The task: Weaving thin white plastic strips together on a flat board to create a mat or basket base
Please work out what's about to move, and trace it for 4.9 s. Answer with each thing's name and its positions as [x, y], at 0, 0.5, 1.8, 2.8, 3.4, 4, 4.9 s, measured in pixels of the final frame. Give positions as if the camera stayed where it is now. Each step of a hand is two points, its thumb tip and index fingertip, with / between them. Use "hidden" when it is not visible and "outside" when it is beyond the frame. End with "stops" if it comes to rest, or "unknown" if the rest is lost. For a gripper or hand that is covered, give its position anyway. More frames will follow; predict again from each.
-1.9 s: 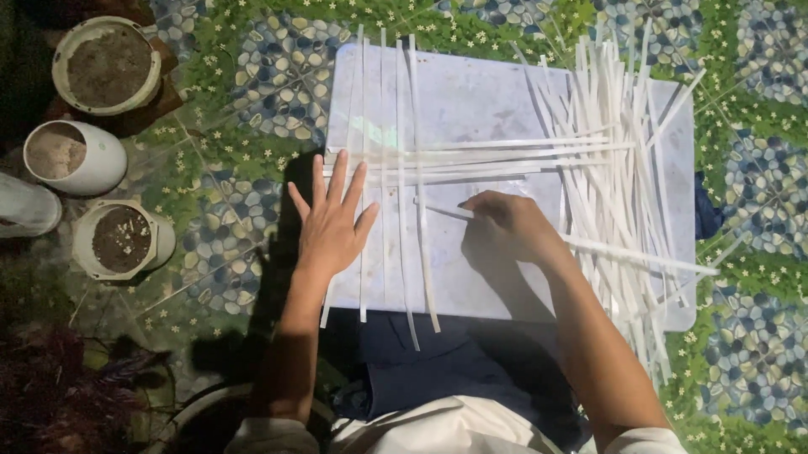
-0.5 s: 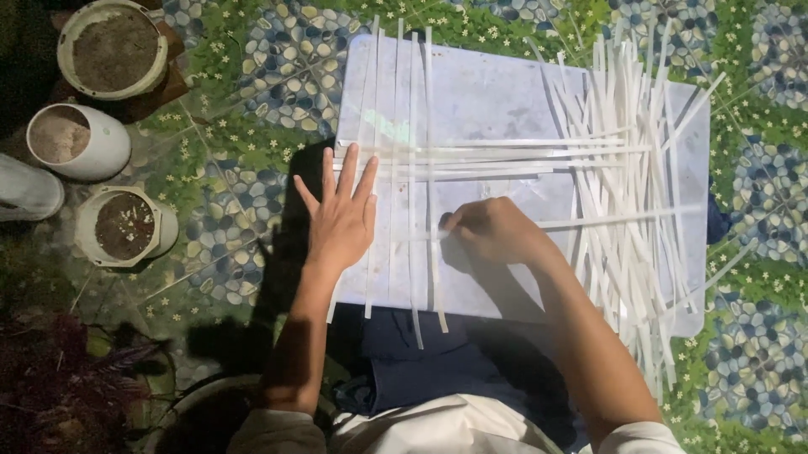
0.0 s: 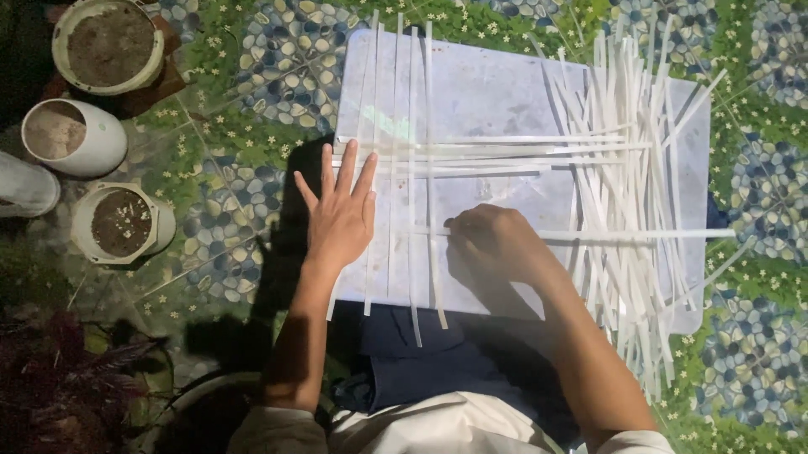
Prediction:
white plastic strip: [574, 235] [541, 222] [539, 222] [539, 222] [539, 222] [539, 222] [533, 212]
right hand: [462, 243]/[451, 228] [415, 240]/[416, 228] [384, 306]/[375, 260] [382, 296]/[379, 284] [386, 287]/[383, 275] [413, 288]/[401, 267] [416, 265]/[417, 245]

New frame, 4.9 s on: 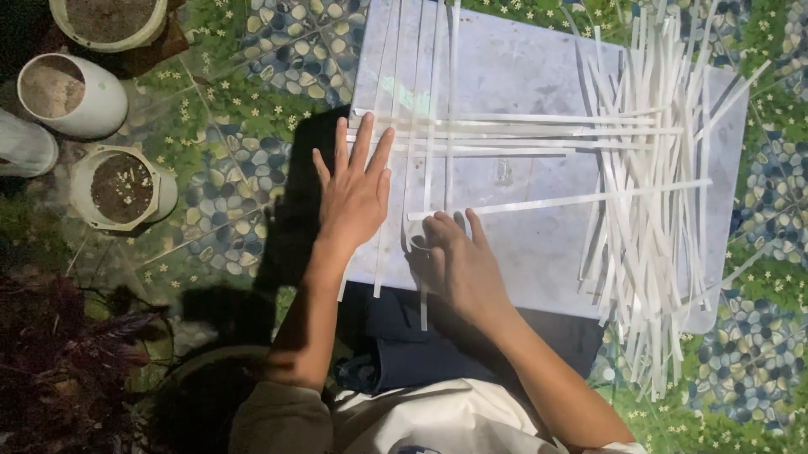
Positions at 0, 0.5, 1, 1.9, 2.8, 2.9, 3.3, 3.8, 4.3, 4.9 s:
white plastic strip: [559, 201] [558, 213] [553, 214] [545, 223] [544, 204] [542, 203] [540, 193] [533, 184] [524, 184] [524, 185]
left hand: [387, 169]/[394, 130] [385, 168]/[393, 131] [385, 169]/[392, 131] [375, 162]/[376, 121] [366, 166]/[368, 125] [367, 167]/[370, 125] [363, 165]/[364, 126] [361, 160]/[357, 120] [362, 158]/[355, 119] [358, 157]/[350, 110]
right hand: [431, 248]/[433, 227] [430, 254]/[435, 229] [425, 265]/[427, 235] [439, 224]/[436, 209] [439, 201]/[434, 188] [437, 203]/[432, 190] [434, 192]/[427, 179] [425, 178]/[421, 170] [415, 178]/[408, 171] [352, 275]/[364, 221]

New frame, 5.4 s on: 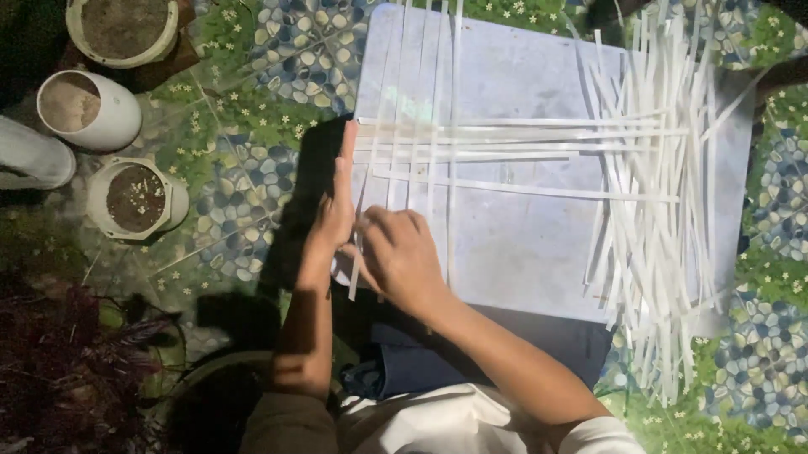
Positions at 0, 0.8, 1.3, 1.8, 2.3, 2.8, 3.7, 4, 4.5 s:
white plastic strip: [525, 189] [524, 177] [515, 170] [508, 180] [513, 179] [512, 179] [506, 148] stops
left hand: [343, 159]/[356, 125] [340, 157]/[354, 123] [341, 158]/[353, 122] [342, 159]/[354, 122] [343, 160]/[355, 123] [343, 159]/[355, 123] [396, 188]/[375, 136] [434, 221]/[411, 169] [435, 221]/[414, 171]
right hand: [350, 250]/[357, 223] [360, 219]/[378, 184] [357, 218]/[378, 173] [349, 230]/[383, 169] [363, 244]/[391, 173] [434, 217]/[437, 179] [444, 164]/[448, 148] [442, 163]/[447, 146] [438, 159]/[447, 148]

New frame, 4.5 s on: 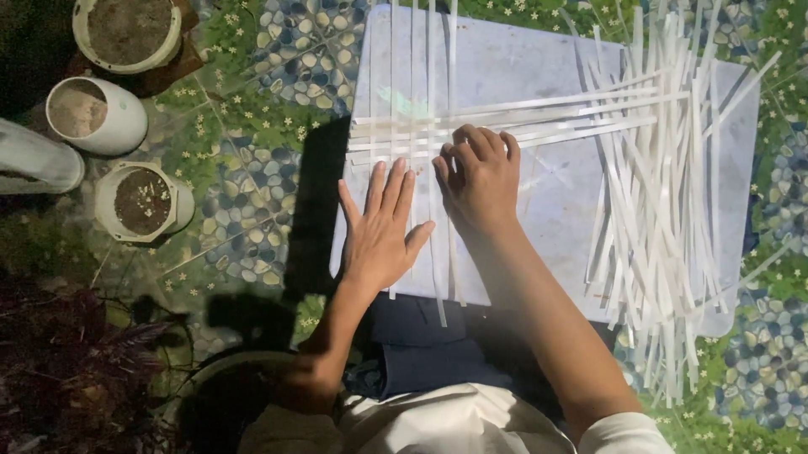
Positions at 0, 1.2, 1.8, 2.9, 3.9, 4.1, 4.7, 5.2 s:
right hand: [436, 160]/[445, 149] [436, 159]/[444, 117] [430, 152]/[430, 115] [433, 154]/[434, 118] [516, 120]/[514, 99] [528, 116]/[519, 117] [523, 128]/[514, 127] [493, 133]/[486, 128]

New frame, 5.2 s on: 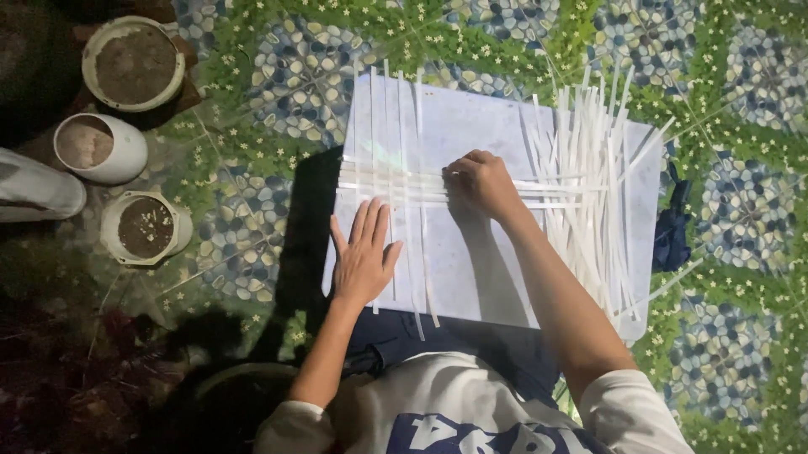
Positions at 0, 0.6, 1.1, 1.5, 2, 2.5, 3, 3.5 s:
left hand: [401, 244]/[388, 207] [403, 204]/[381, 167] [398, 213]/[373, 175] [398, 218]/[379, 175] [398, 213]/[380, 177] [392, 209]/[381, 176] stops
right hand: [455, 178]/[450, 174] [411, 170]/[404, 160] [385, 183]/[379, 171] [387, 184]/[381, 175] [406, 195]/[393, 174] [421, 232]/[418, 176] [403, 239]/[400, 185] [400, 243]/[401, 185]

